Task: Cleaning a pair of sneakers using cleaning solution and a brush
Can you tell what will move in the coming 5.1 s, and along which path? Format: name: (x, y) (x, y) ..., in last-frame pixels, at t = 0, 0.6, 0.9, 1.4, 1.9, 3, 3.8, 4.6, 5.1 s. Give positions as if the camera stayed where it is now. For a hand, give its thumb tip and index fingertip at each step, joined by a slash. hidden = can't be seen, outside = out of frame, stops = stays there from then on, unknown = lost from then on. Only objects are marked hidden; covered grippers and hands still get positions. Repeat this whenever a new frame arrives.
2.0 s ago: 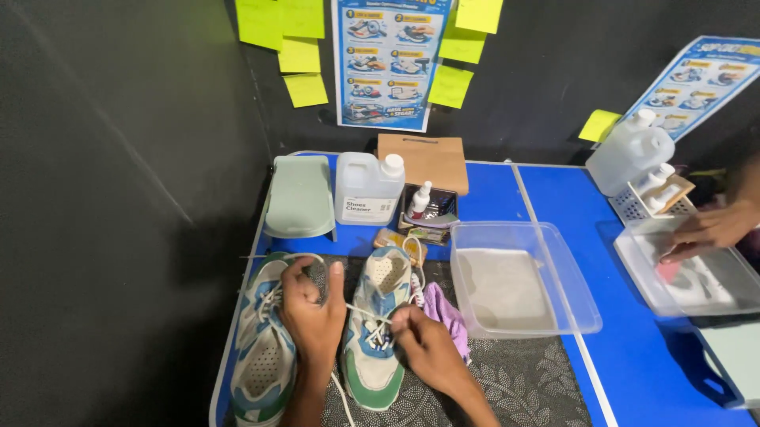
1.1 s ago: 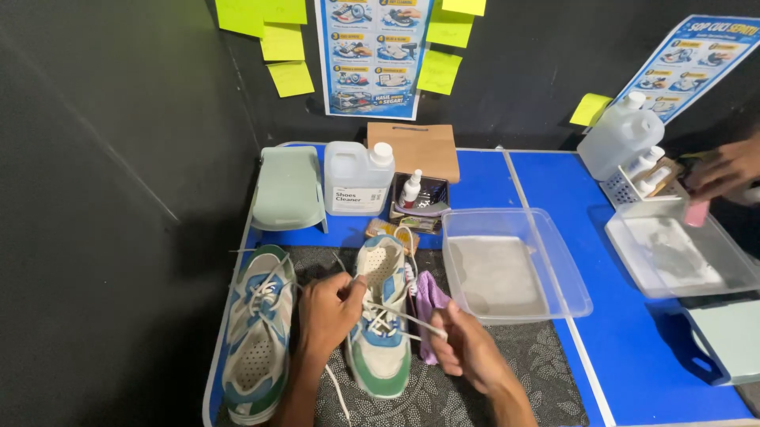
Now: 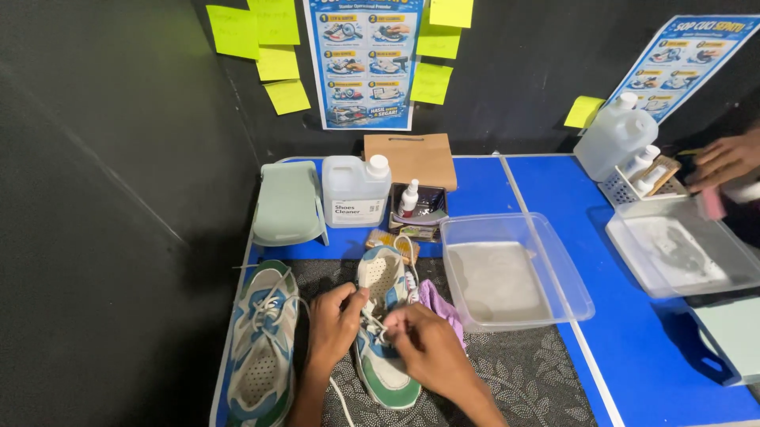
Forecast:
white shoelace: (380, 323) (412, 329) (403, 311) (391, 324) (377, 325) (356, 324) (379, 328) (370, 316) (358, 308)
left hand: (363, 290)/(350, 315) (365, 292)/(343, 315) (373, 320)/(377, 317) (371, 326)/(384, 329) (360, 335)/(357, 328) (326, 284)/(316, 311) (377, 339)/(368, 332) (349, 292)/(351, 286) (316, 279)/(319, 273)
right hand: (397, 331)/(389, 336) (443, 302)/(438, 304) (429, 329)/(419, 286) (396, 332)/(399, 304) (392, 332)/(402, 303) (388, 333)/(404, 300) (395, 331)/(403, 300) (382, 335)/(402, 295) (384, 331)/(401, 296)

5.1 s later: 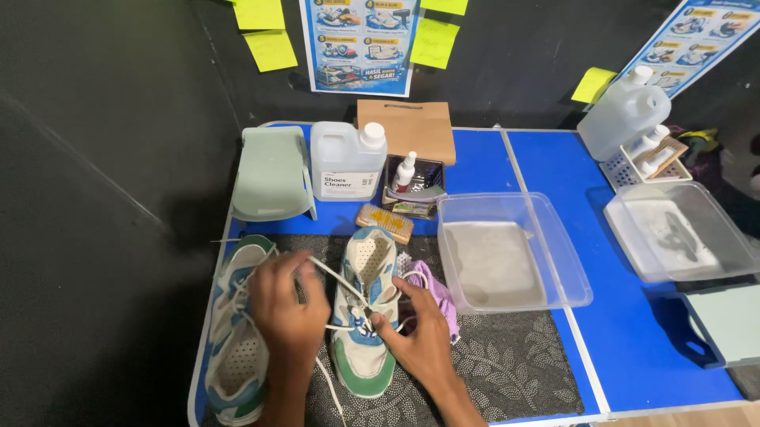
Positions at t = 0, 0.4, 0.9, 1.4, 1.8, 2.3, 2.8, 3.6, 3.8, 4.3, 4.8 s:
white shoelace: (348, 294) (367, 309) (345, 305) (359, 313) (372, 319) (368, 310) (378, 307) (371, 308) (373, 310) stops
left hand: (302, 262)/(305, 255) (365, 308)/(374, 290) (294, 283)/(311, 282) (346, 286)/(337, 288) (365, 302)/(350, 316) (353, 296)/(341, 308) (370, 302)/(355, 298) (356, 289)/(355, 288) (365, 301)/(359, 301) (359, 304)/(361, 296) (344, 304)/(344, 301)
right hand: (374, 316)/(394, 279) (377, 316)/(394, 280) (369, 321)/(393, 281) (391, 315)/(396, 281) (401, 313)/(400, 319) (405, 298)/(406, 315) (408, 301)/(400, 287) (406, 300)/(401, 300) (403, 300)/(402, 303) (406, 307)/(398, 310) (392, 319)/(394, 306)

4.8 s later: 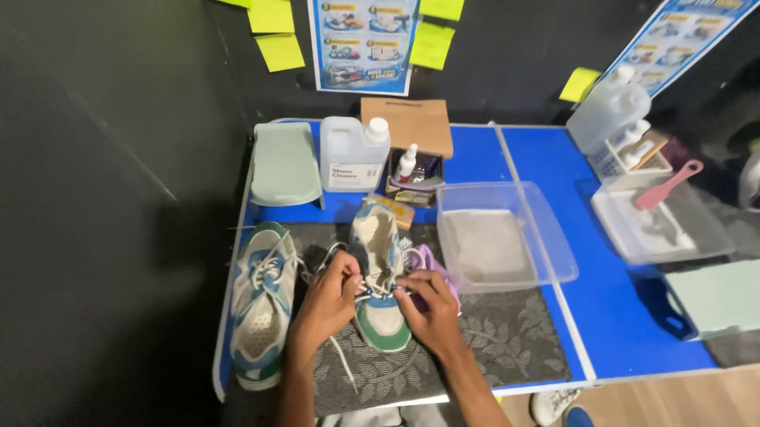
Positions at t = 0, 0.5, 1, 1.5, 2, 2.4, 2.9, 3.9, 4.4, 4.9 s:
white, blue and green sneaker: (379, 278) (379, 276) (376, 274) (380, 269) (380, 274) (380, 273) (374, 260) stops
white shoelace: (376, 288) (380, 286) (372, 286) (372, 289) (373, 279) (370, 279) (366, 260) (351, 269) (373, 272) (352, 266)
left hand: (353, 279)/(353, 276) (367, 273)/(363, 268) (346, 267)/(347, 283) (352, 256)/(349, 282) (374, 267)/(371, 274) (380, 279)/(364, 279) (375, 247)/(366, 262) (298, 246)/(319, 254) (360, 263)/(348, 272) (319, 242)/(311, 240)
right hand: (396, 292)/(398, 280) (401, 285)/(397, 278) (398, 281)/(395, 276) (407, 277)/(405, 282) (406, 279)/(405, 281) (408, 278)/(403, 271) (377, 280)/(393, 239) (375, 287)/(382, 261) (372, 297)/(382, 265) (372, 295)/(385, 267)

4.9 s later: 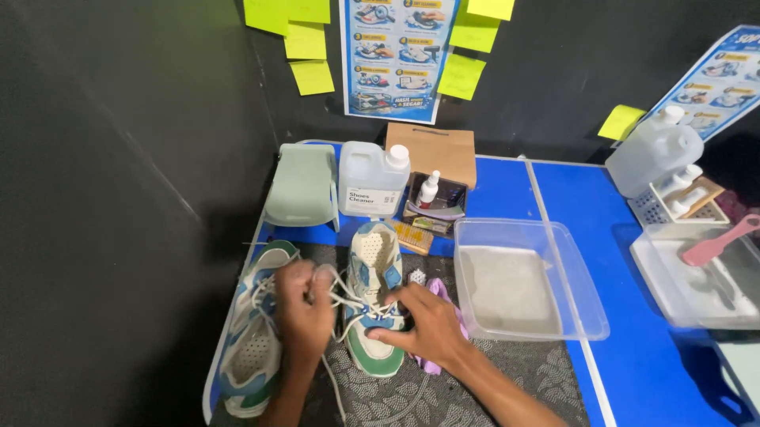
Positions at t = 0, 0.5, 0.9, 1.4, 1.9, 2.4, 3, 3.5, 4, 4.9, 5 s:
white shoelace: (354, 302) (371, 309) (328, 303) (371, 306) (339, 299) (382, 311) (390, 313) (379, 315) stops
left hand: (322, 275)/(313, 272) (363, 301)/(355, 300) (268, 295)/(275, 292) (360, 291)/(352, 294) (300, 273)/(302, 284) (351, 318)/(380, 296) (345, 318)/(364, 307) (355, 318)/(365, 310) (351, 328)/(365, 312) (356, 323)/(360, 314) (357, 321)/(360, 313)
right hand: (373, 336)/(389, 305) (373, 334)/(389, 306) (372, 332)/(390, 305) (375, 333)/(384, 301) (375, 332)/(392, 308) (377, 326)/(396, 313) (391, 315)/(411, 318) (385, 319)/(381, 314) (391, 312)/(390, 315) (401, 321)/(376, 295) (399, 324)/(372, 304)

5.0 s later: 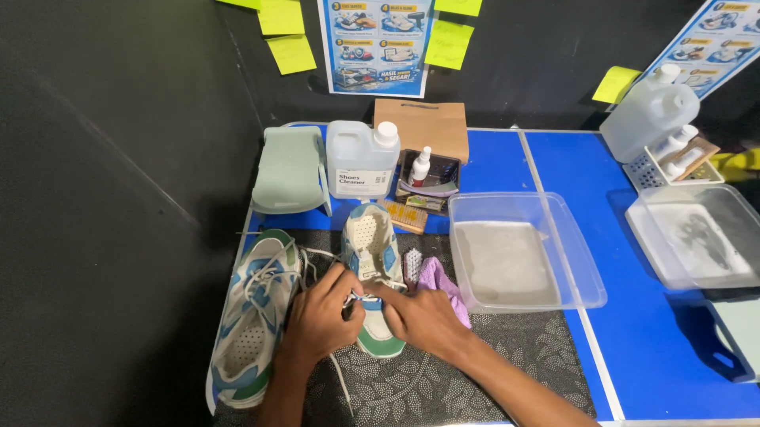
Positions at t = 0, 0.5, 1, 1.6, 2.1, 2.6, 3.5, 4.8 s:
white shoelace: (376, 293) (380, 296) (418, 283) (415, 259) (421, 282) (390, 286) (386, 290) (363, 298)
left hand: (352, 303)/(355, 295) (350, 305)/(351, 296) (350, 297)/(351, 289) (336, 302)/(360, 291) (332, 307)/(354, 295) (346, 305)/(354, 298) (398, 301)/(387, 284) (337, 305)/(353, 278)
right hand: (395, 304)/(367, 286) (395, 295)/(395, 287) (466, 288)/(466, 295) (399, 312)/(371, 283) (481, 283)/(472, 284) (408, 294)/(398, 262) (406, 282)/(399, 278) (367, 307)/(371, 307)

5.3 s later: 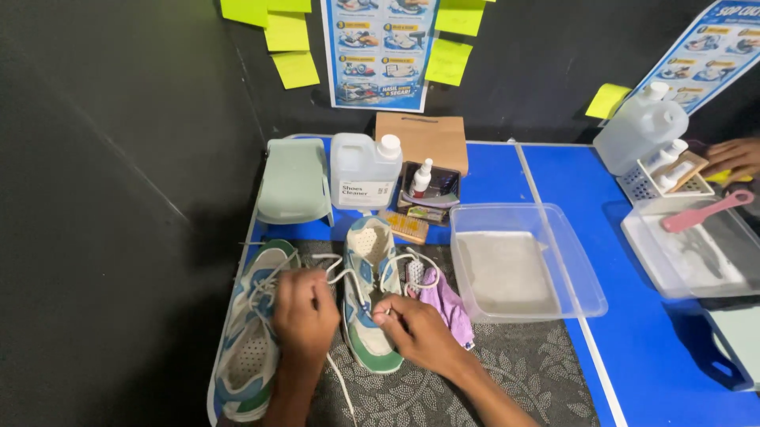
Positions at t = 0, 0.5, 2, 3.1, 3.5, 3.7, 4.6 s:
white shoelace: (357, 288) (369, 315) (374, 325) (377, 339) (379, 342) (376, 327) (377, 375)
left hand: (314, 276)/(323, 274) (340, 312)/(357, 301) (343, 302)/(360, 298) (349, 313)/(361, 300) (356, 311)/(366, 300) (337, 306)/(367, 294) (333, 298)/(367, 285)
right hand: (378, 317)/(378, 321) (377, 325)/(376, 330) (363, 343)/(371, 323) (358, 364)/(366, 348) (352, 364)/(370, 354) (348, 343)/(375, 357) outside

